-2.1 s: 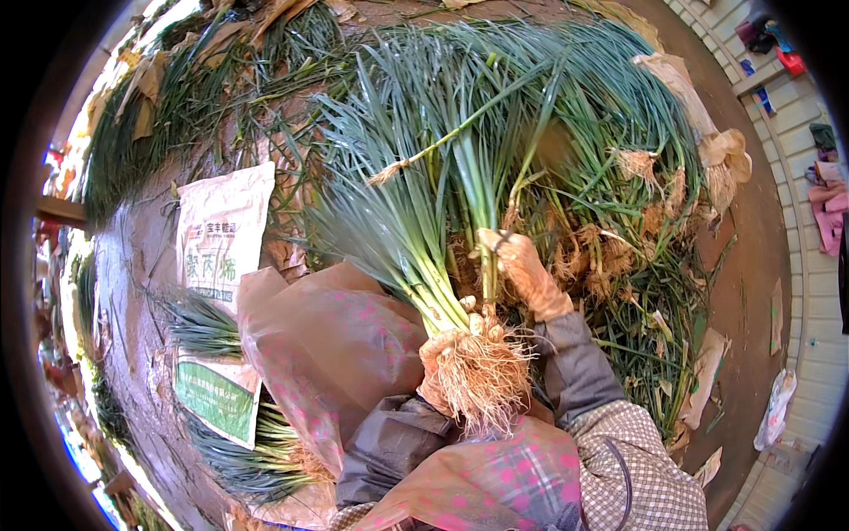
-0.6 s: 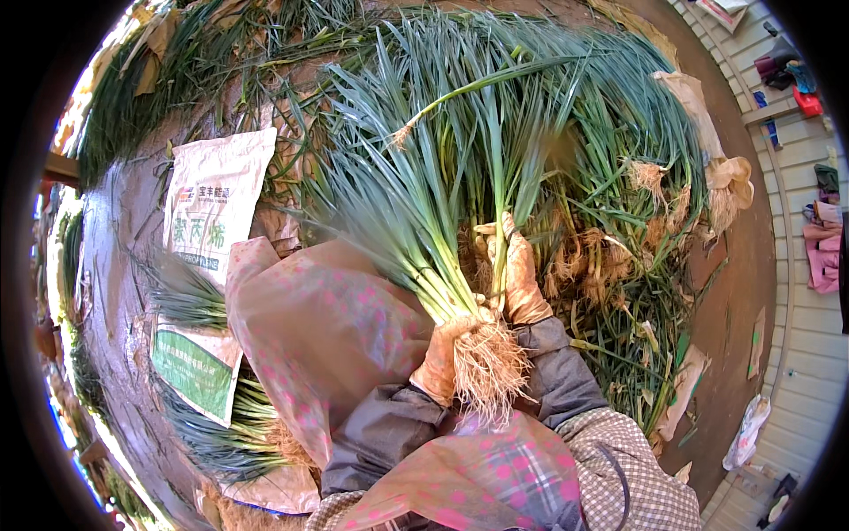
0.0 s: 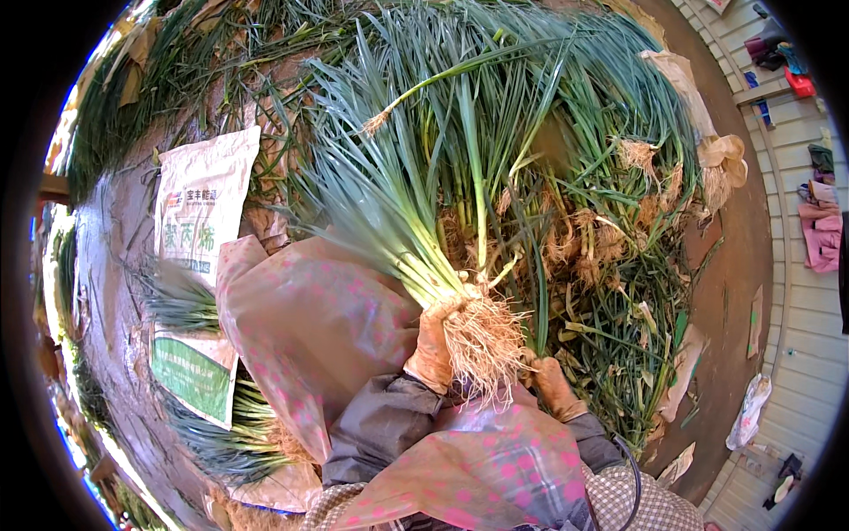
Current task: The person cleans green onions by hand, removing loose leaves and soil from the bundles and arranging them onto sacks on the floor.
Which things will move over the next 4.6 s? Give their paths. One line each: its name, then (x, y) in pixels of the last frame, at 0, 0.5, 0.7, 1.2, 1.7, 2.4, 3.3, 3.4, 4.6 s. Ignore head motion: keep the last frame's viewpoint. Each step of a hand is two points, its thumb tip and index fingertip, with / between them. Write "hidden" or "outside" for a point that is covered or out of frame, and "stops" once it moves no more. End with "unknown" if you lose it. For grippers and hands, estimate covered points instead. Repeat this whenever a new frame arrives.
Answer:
bunch of green onions: (409, 242) (407, 242) (407, 245) (407, 246) (415, 250) (417, 252) (425, 240) (432, 236) (401, 240)
single green onion with curved stalk: (451, 72) (451, 72) (451, 72) (451, 72) (451, 72) (451, 72) (451, 72) (451, 72) (459, 207)
left hand: (456, 303)/(465, 282) (465, 304)/(472, 290) (469, 304)/(475, 289) (469, 302)/(472, 285) (467, 303)/(473, 283) (463, 301)/(479, 283) (491, 312)/(493, 291) (499, 308)/(499, 291) (452, 317)/(471, 299)
right hand: (522, 357)/(525, 358) (464, 267)/(482, 270) (488, 290)/(492, 290) (477, 269)/(475, 257) (511, 267)/(508, 246) (507, 261)/(497, 249) (546, 325)/(565, 317) (519, 232)/(521, 218) (503, 283)/(494, 301)

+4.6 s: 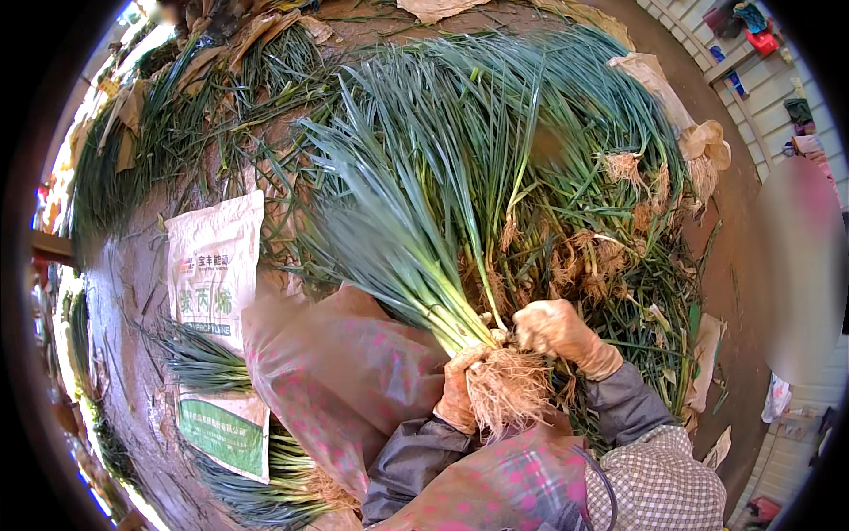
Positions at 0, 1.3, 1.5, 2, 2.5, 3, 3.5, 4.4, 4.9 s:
bunch of green onions: (422, 285) (414, 269) (440, 270) (429, 277) (429, 277) (434, 273) (438, 279) stops
single slender green onion: (521, 166) (525, 182) (505, 231) (496, 247) hidden hidden hidden hidden hidden
single thin green onion: hidden hidden hidden (550, 203) (550, 203) (552, 200) (529, 239) (512, 239) (537, 249)
left hand: (479, 350)/(494, 331) (473, 336)/(489, 314) (502, 338)/(514, 331) (485, 341)/(504, 332) (488, 346)/(500, 326) (497, 344)/(504, 320) (496, 344)/(504, 325) (480, 343)/(489, 323) (486, 342)/(502, 332)
right hand: (522, 312)/(516, 330) (507, 217)/(517, 227) (498, 292)/(516, 299) (506, 317)/(495, 315) (570, 371)/(579, 368) (553, 246)/(568, 248) (513, 325)/(516, 316) (516, 262)/(498, 265) (568, 380)/(574, 357)

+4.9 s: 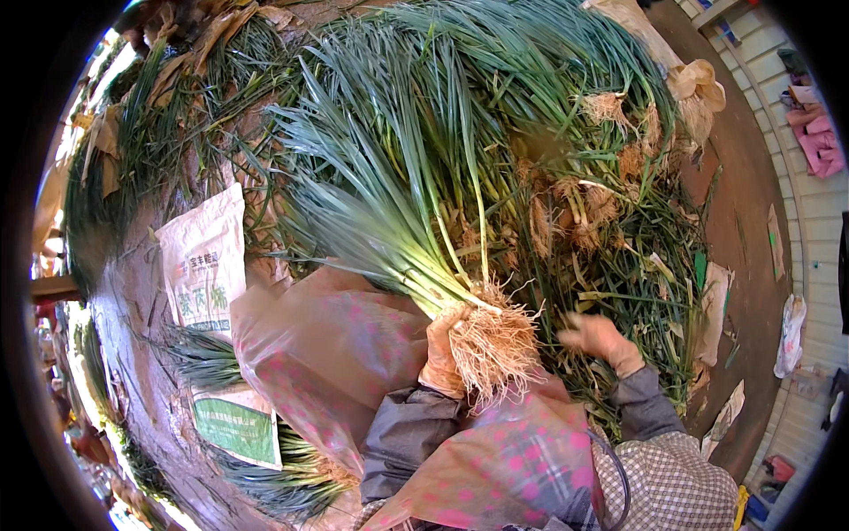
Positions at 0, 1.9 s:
bunch of green onions: (401, 252) (415, 240)
right hand: (561, 341)/(568, 316) (576, 257)/(574, 245)

